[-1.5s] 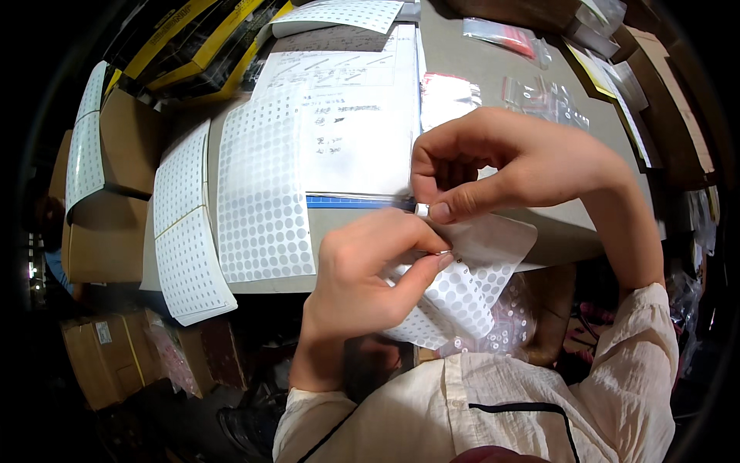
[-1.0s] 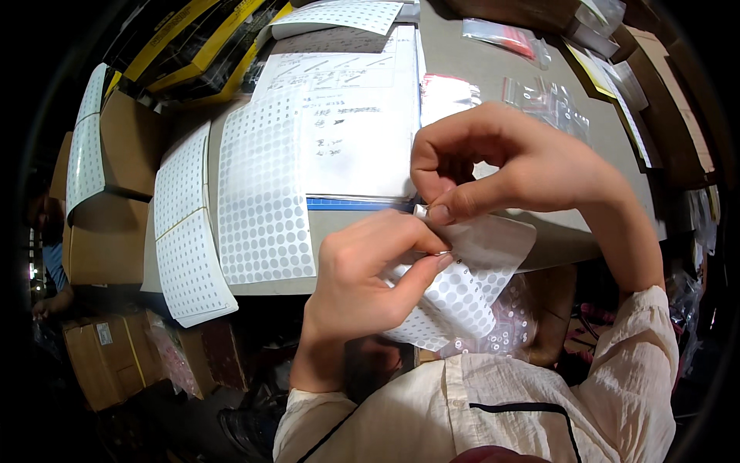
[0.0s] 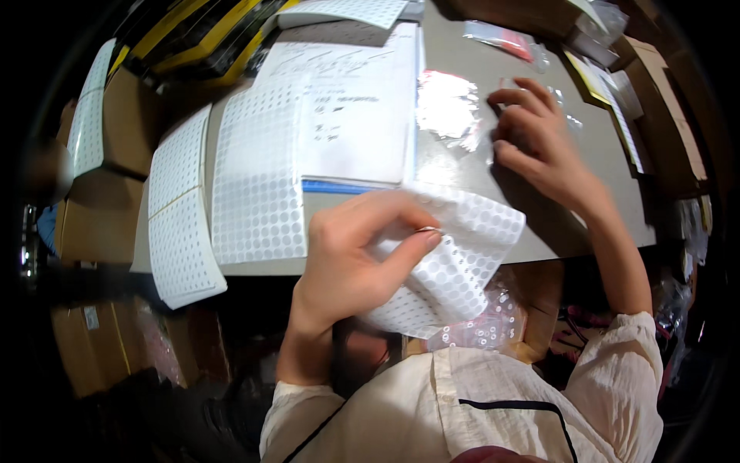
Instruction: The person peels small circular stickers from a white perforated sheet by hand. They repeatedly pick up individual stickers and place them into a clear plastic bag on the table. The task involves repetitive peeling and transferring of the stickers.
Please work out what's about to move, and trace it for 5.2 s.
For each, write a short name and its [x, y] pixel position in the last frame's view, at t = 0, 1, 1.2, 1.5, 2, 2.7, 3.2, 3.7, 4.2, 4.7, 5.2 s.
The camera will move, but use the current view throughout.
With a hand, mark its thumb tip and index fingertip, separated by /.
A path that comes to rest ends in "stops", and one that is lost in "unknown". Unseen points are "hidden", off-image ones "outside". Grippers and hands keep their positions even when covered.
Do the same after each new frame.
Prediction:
curled white sticker sheet: [449, 260] [462, 315] [458, 318] [449, 333] [398, 314] [346, 334] [338, 313] [417, 232] [461, 259] [446, 246] [453, 237]
left hand: [425, 237]/[426, 227] [450, 296]/[456, 292] [443, 304]/[446, 299] [420, 323]/[424, 318] [360, 299]/[361, 295] [283, 338]/[283, 326] [242, 311]/[246, 290] [357, 188]/[350, 182] [447, 210]/[439, 205] [424, 201]/[418, 195] [422, 204]/[418, 197]
right hand: [505, 147]/[510, 133] [370, 203]/[312, 193] [373, 210]/[321, 196] [377, 212]/[339, 205] [451, 217]/[398, 195] [401, 237]/[354, 222] [432, 287]/[479, 263] [538, 262]/[533, 251] [498, 223]/[505, 195] [479, 241]/[477, 224] [556, 142]/[557, 138]

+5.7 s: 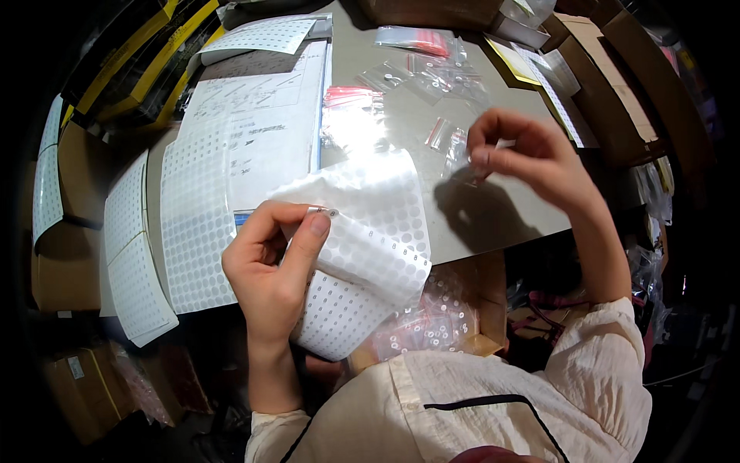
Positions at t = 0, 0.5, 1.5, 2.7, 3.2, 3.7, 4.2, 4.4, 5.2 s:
curled white sticker sheet: [361, 249] [361, 253] [360, 255] [375, 273] [385, 295] [383, 298] [378, 284] [360, 270] [336, 257]
small clear zip bag: [468, 174] [461, 168] [461, 201] [454, 264] hidden hidden hidden hidden hidden
small clear zip bag: [449, 137] [449, 137] [466, 147] [456, 226] [470, 209] [470, 209] [470, 209] [470, 209] hidden
left hand: [320, 219]/[316, 215] [322, 220]/[317, 215] [320, 215]/[317, 216] [318, 240]/[316, 232] [345, 268]/[340, 257] [362, 260]/[356, 254] [346, 242]/[340, 239] [300, 226]/[295, 226] [268, 230]/[267, 227]
right hand: [475, 166]/[473, 159] [465, 163]/[478, 150] [475, 148]/[466, 131] [492, 203]/[453, 197] [503, 255]/[479, 247] [418, 281]/[425, 262] [424, 266]/[415, 260] [460, 213]/[462, 201] [449, 108]/[457, 86]

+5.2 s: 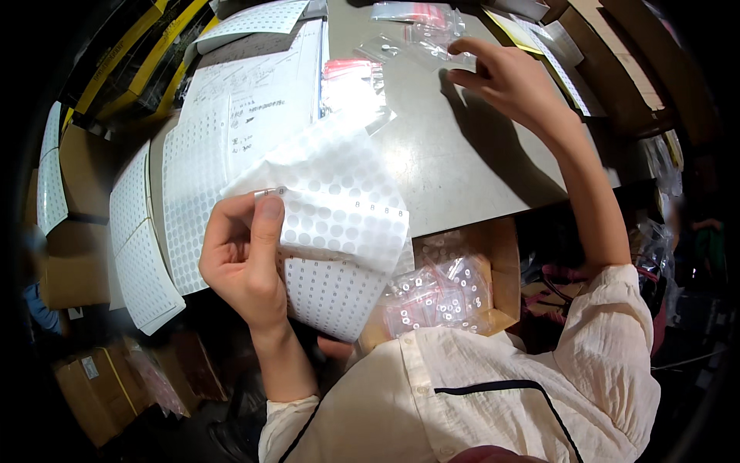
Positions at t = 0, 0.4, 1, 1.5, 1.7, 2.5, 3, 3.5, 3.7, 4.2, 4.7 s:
curled white sticker sheet: [339, 226] [340, 224] [337, 227] [338, 225] [335, 232] [368, 245] [357, 234] [342, 228] stops
small clear zip bag: [437, 49] [447, 106] [440, 126] hidden hidden hidden hidden hidden hidden hidden hidden
small clear zip bag: hidden [467, 54] [467, 54] [467, 54] [460, 51] [398, 118] [398, 118] [398, 118] [391, 111] [444, 303] hidden
small clear zip bag: hidden hidden hidden hidden hidden hidden hidden hidden hidden [421, 40] [441, 141]
left hand: [268, 202]/[267, 200] [276, 202]/[271, 199] [273, 202]/[271, 200] [274, 203]/[269, 198] [271, 203]/[265, 198] [332, 204]/[326, 198] [314, 200]/[307, 197] [285, 202]/[279, 201] [282, 204]/[276, 201] [270, 209]/[264, 203] [274, 209]/[269, 204]
right hand: [448, 77]/[454, 55] [457, 121]/[464, 115] [442, 123]/[447, 103] [454, 138]/[467, 114] [467, 76]/[476, 58] [419, 228]/[419, 205] [420, 226]/[407, 206] [412, 123]/[414, 117] [410, 120]/[414, 102] [467, 152]/[462, 127] [473, 153]/[476, 145]

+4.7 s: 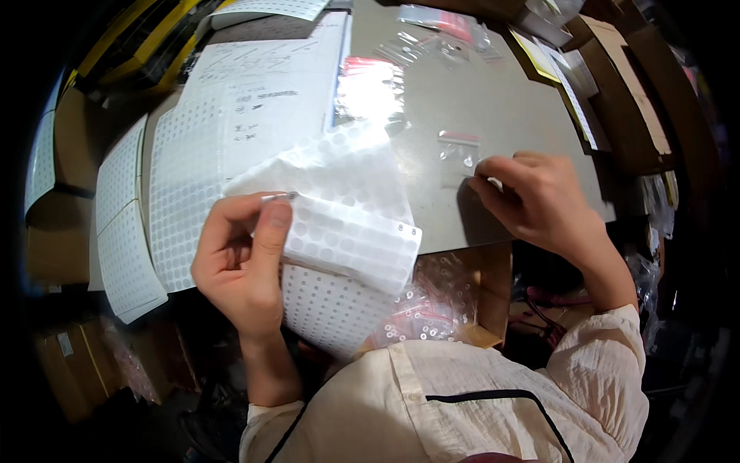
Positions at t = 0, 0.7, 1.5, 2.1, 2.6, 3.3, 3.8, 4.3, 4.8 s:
curled white sticker sheet: [346, 237] [338, 238] [342, 240] [348, 241] [361, 265] [367, 250] [344, 244] [353, 246] [347, 268]
small clear zip bag: [459, 156] [432, 105] hidden hidden hidden hidden hidden hidden hidden
small clear zip bag: [404, 49] [404, 49] [404, 49] [450, 129] [442, 131] [427, 131] [436, 199] hidden hidden
small clear zip bag: hidden hidden hidden [463, 58] [463, 58] [463, 58] [463, 58] [455, 90] [446, 137]
left hand: [276, 205]/[270, 199] [270, 207]/[266, 199] [272, 205]/[268, 196] [290, 205]/[286, 193] [327, 209]/[330, 197] [315, 203]/[325, 197] [242, 214]/[263, 206] [279, 205]/[294, 198] [298, 198]/[319, 187]
right hand: [486, 172]/[490, 164] [434, 98]/[435, 92] [439, 136]/[439, 117] [468, 109]/[465, 124] [370, 207]/[367, 180] [442, 137]/[451, 140] [457, 222]/[459, 181] [460, 122]/[473, 111] [344, 194]/[331, 171]

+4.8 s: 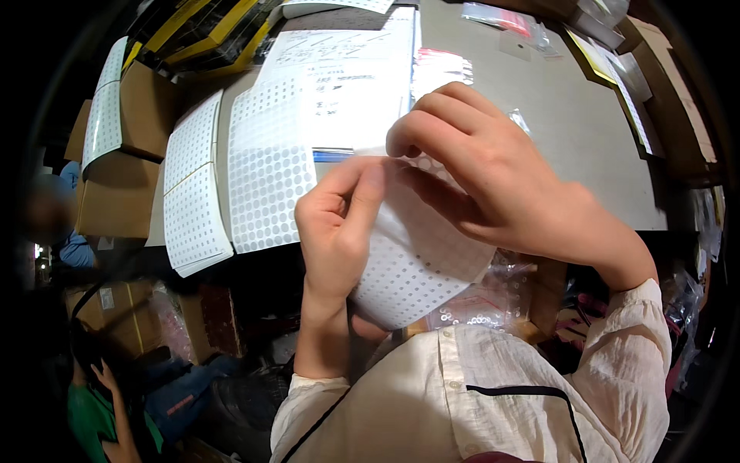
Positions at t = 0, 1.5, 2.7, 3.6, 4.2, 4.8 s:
curled white sticker sheet: [419, 237] [418, 234] [428, 223] stops
small clear zip bag: [518, 122] [518, 122] [500, 139] [499, 136] [529, 265] hidden
left hand: [379, 170]/[397, 163] [388, 183]/[385, 174] [383, 184]/[377, 178] [383, 189]/[379, 181] [346, 197]/[350, 189] [371, 191]/[370, 180]
right hand: [422, 170]/[413, 147] [417, 186]/[421, 169] [534, 150]/[538, 145] [508, 134]/[503, 106] [549, 199]/[524, 172] [535, 124]/[527, 114]

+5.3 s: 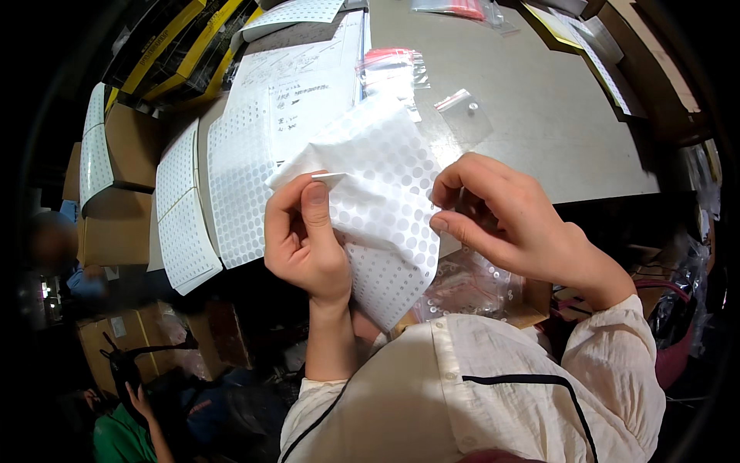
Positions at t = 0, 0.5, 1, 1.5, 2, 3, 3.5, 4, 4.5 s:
small clear zip bag: [465, 117] [465, 117] [465, 117] [465, 117] [445, 84] [468, 82] stops
small clear zip bag: hidden hidden hidden hidden hidden [517, 98] [515, 107] [514, 96] [503, 87]
left hand: [315, 185]/[312, 178] [317, 182]/[314, 177] [319, 184]/[315, 179] [324, 181]/[319, 176] [324, 187]/[320, 178] [326, 186]/[322, 181] [328, 192]/[324, 186] stops
right hand: [445, 226]/[448, 200] [437, 211]/[440, 192] [456, 227]/[447, 213] [463, 84]/[471, 91] [459, 87]/[472, 84] [514, 85]/[518, 82] [519, 106]/[546, 108] [548, 135]/[526, 108] [520, 95]/[499, 77]

